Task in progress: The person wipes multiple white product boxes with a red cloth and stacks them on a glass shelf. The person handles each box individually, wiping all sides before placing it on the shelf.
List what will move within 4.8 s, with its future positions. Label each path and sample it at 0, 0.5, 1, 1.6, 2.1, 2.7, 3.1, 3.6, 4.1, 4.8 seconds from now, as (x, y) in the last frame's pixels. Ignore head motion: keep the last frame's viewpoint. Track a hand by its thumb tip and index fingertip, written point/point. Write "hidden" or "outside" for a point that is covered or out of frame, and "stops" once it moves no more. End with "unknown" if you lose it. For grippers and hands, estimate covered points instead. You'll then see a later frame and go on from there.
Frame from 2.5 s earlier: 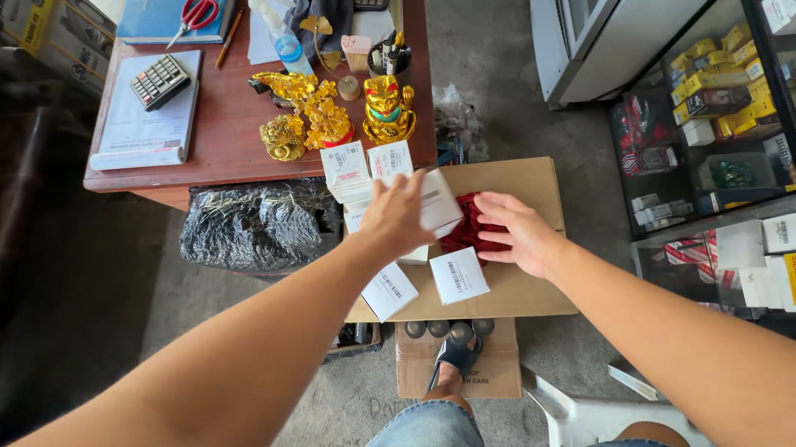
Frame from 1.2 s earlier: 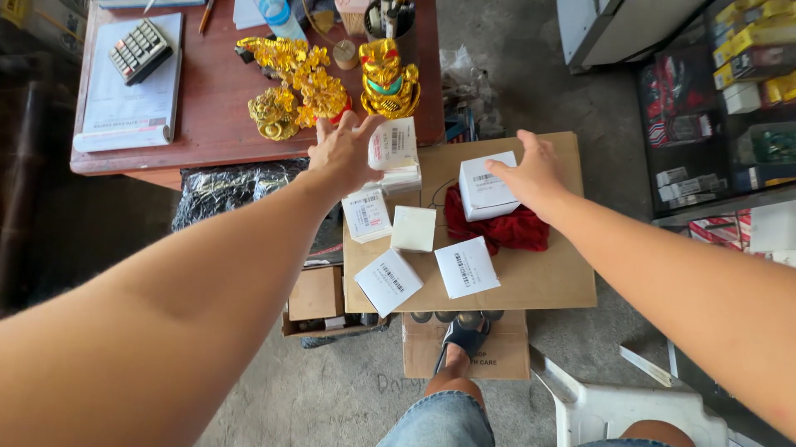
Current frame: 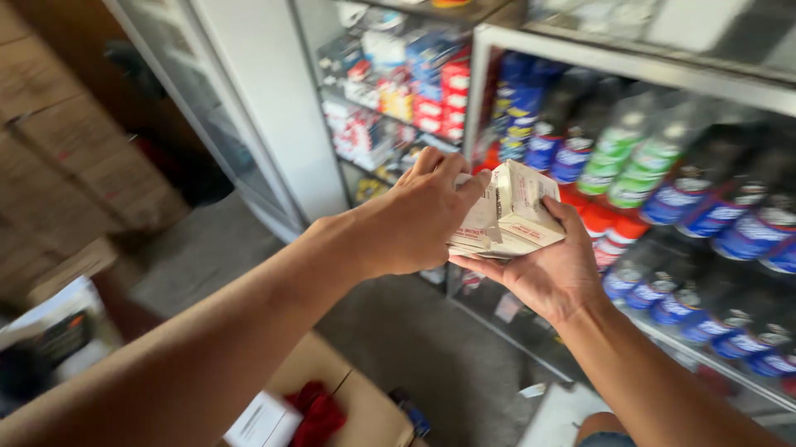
small white box with red print: (474, 219) outside outside outside outside outside outside outside outside outside
small white box with red print: (525, 207) outside outside outside outside outside outside outside outside outside
left hand: (443, 253)/(485, 169) outside outside outside outside outside outside/(761, 62) outside/(763, 58) outside/(737, 76) outside/(795, 75)
right hand: (553, 197)/(496, 188) outside outside outside outside outside outside outside outside outside

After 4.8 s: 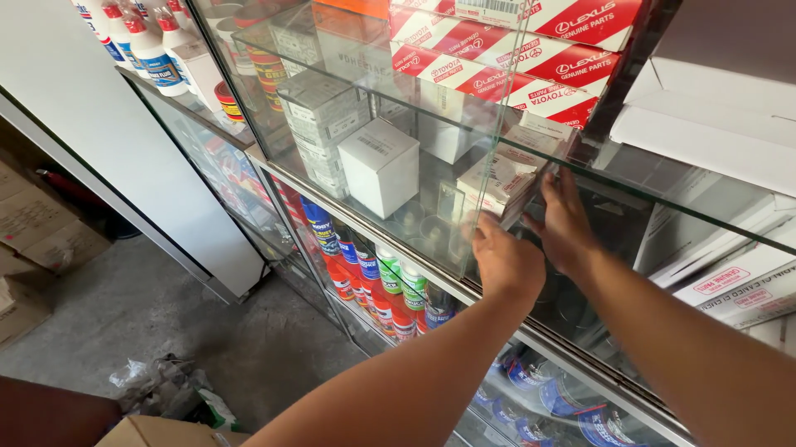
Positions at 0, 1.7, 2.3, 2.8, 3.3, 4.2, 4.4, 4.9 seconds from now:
left hand: (517, 237)/(480, 207) (265, 348)/(272, 330) outside outside outside outside outside outside
right hand: (547, 177)/(550, 160) (369, 282)/(392, 273) outside outside outside outside outside outside

